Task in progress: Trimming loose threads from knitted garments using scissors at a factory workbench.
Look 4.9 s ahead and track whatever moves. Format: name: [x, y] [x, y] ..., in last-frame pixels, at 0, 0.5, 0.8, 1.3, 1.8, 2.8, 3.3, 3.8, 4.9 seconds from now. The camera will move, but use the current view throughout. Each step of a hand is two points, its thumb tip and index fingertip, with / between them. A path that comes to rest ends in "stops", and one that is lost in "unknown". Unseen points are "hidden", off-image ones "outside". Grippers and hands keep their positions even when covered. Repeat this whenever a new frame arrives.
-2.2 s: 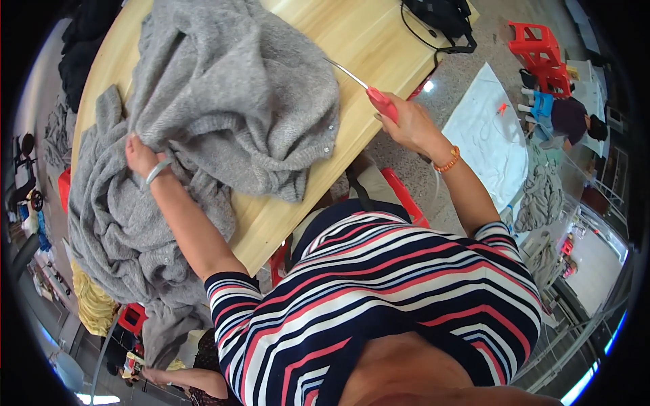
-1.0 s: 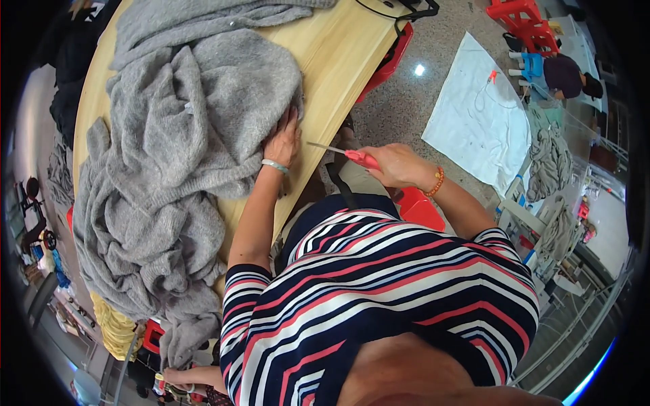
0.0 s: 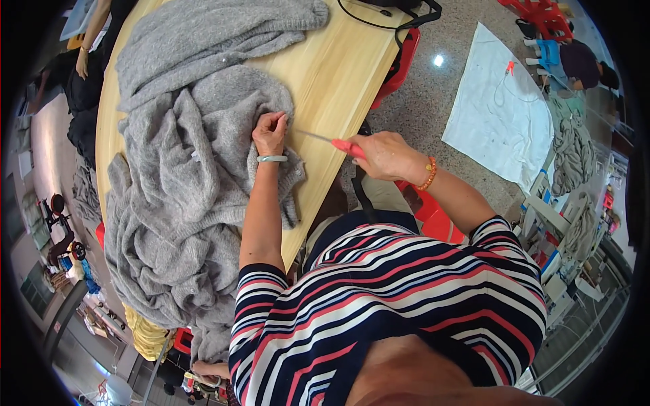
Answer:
red-handled trimming tool with long metal tip: [339, 144] [339, 135] [338, 142] [369, 149] [329, 145] [333, 134] [339, 115] [320, 145] [317, 158]
grey knitted cardigan: [208, 150] [206, 151] [205, 146] [203, 158] [192, 178] [210, 160] [222, 163] [222, 167] [215, 154]
left hand: [283, 117]/[282, 114] [271, 114]/[274, 107] [273, 111]/[274, 102] [279, 188]/[266, 168] [104, 264]/[99, 256] [283, 177]/[265, 163] [218, 267]/[218, 262] [240, 221]/[237, 226] [271, 180]/[249, 178]
right hand: [359, 159]/[355, 145] [357, 157]/[354, 143] [357, 158]/[355, 142] [379, 167]/[376, 148] [348, 163]/[343, 142] [348, 153]/[346, 136] [357, 131]/[349, 113] [340, 155]/[325, 138] [339, 165]/[330, 152]

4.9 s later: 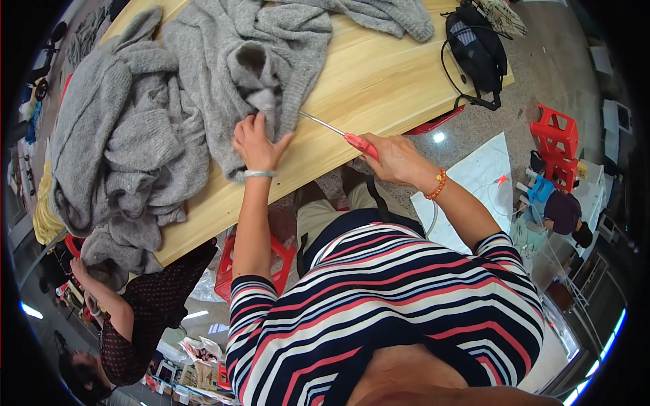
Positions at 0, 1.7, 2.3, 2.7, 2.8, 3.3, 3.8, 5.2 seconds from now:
red-handled trimming tool with long metal tip: [350, 139] [348, 167] [347, 142] [360, 127] [367, 122] [364, 125] [353, 160] [347, 114]
grey knitted cardigan: [249, 73] [249, 74] [250, 74] [242, 69] [245, 66] [242, 88] [242, 93] [237, 84]
left hand: [279, 132]/[262, 117] [257, 119]/[260, 114] [270, 101]/[263, 94] [278, 133]/[270, 123] [267, 138]/[263, 131] [288, 158]/[274, 135] [283, 122]/[282, 117] [274, 72]/[268, 71]
right hand: [366, 157]/[363, 142] [369, 180]/[364, 166] [365, 161]/[362, 143] [374, 147]/[373, 133] [376, 143]/[376, 128] [375, 144]/[375, 129] [372, 174]/[371, 161] [361, 136]/[361, 120]

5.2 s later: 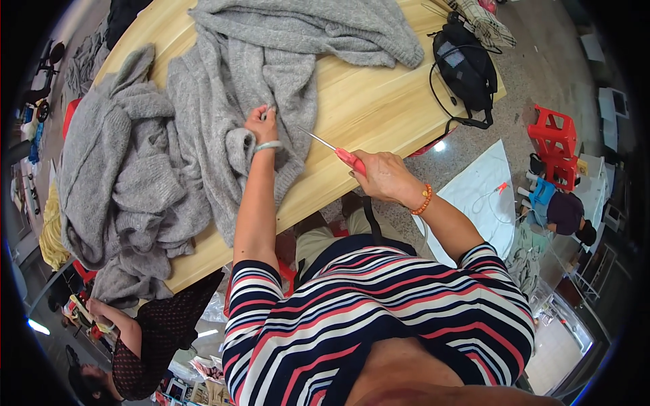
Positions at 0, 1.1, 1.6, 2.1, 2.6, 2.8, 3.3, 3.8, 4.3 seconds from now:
red-handled trimming tool with long metal tip: [342, 154] [329, 138] [379, 130] [430, 135] [424, 171] [427, 163] [398, 206] [392, 214] [387, 215]
grey knitted cardigan: [239, 117] [65, 184] [125, 163] [135, 165] stops
grey knitted cardigan: [310, 24] [310, 24] [310, 24] [330, 7] [351, 55] [349, 61] [343, 69] [340, 77] [342, 81]
right hand: [356, 175]/[355, 159] [334, 161]/[340, 147] [377, 152]/[385, 139] [430, 149]/[431, 135] [431, 190]/[431, 179] [429, 185]/[432, 175] [399, 229]/[403, 222] [391, 232]/[398, 217] [387, 235]/[391, 220]

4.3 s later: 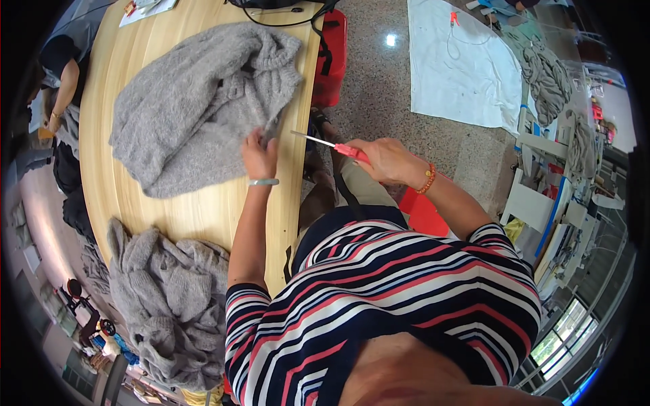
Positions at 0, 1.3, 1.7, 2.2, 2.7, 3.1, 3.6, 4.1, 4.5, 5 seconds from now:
red-handled trimming tool with long metal tip: [341, 148] [267, 82] [268, 24] [316, 98] [280, 115] [279, 114] [267, 112] [286, 114] [280, 117] [260, 119]
grey knitted cardigan: [205, 110] [206, 107] [182, 102] [200, 105] stops
left hand: [272, 139]/[262, 129] [208, 117]/[208, 103] [54, 89]/[50, 74] [246, 129]/[236, 116] [252, 124]/[245, 108] [223, 125]/[211, 117] [228, 127]/[218, 118] [253, 127]/[244, 116] [257, 127]/[248, 115] [258, 129]/[246, 114]
right hand: [358, 163]/[350, 147] [291, 88]/[277, 77] [270, 54]/[250, 43] [332, 110]/[322, 95] [300, 120]/[301, 111] [295, 120]/[292, 108] [287, 117]/[284, 108] [306, 120]/[304, 110] [299, 122]/[297, 112] [281, 122]/[281, 113]

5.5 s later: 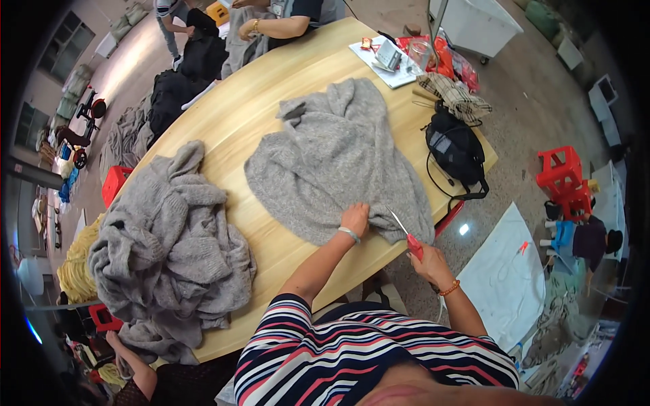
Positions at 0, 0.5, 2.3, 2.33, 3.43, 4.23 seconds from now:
red-handled trimming tool with long metal tip: [411, 241] [403, 227] [422, 195] [416, 193] [429, 212] [420, 192]
grey knitted cardigan: [337, 162] [225, 159] [333, 184] [332, 186] [340, 170] [333, 167]
left hand: [367, 221]/[365, 208] [145, 180]/[134, 166] [351, 196]/[349, 165] [340, 196]/[340, 168] [388, 187]/[392, 173] [387, 185]/[390, 178]
right hand: [411, 256]/[414, 246] [401, 244]/[403, 234] [423, 207]/[423, 192] [419, 205]/[419, 190] [429, 224]/[429, 214] [424, 205]/[424, 197]

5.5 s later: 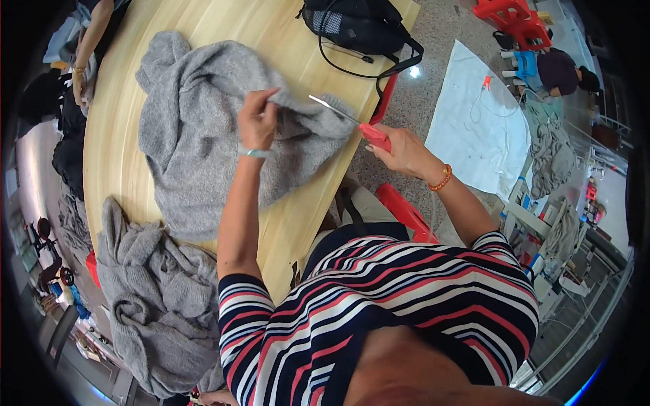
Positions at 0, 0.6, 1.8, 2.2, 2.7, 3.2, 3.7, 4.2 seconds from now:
red-handled trimming tool with long metal tip: [367, 130] [347, 149] [287, 190] [298, 180] [310, 171] [307, 172] [314, 171] [314, 167]
grey knitted cardigan: [225, 132] [205, 193] [188, 192] [189, 193] [192, 188] [192, 191] [185, 194] [189, 186]
left hand: [265, 105]/[271, 93] [201, 292]/[190, 289] [220, 188]/[218, 184] [231, 178]/[233, 174] [239, 162]/[236, 163] [243, 166]/[243, 162] [187, 207]/[186, 203] [248, 151]/[229, 153]
right hand: [374, 151]/[371, 133] [355, 165]/[352, 150] [308, 201]/[309, 191] [314, 192]/[314, 181] [324, 186]/[322, 171] [323, 190]/[321, 176] [329, 186]/[328, 172] [329, 181]/[328, 168]

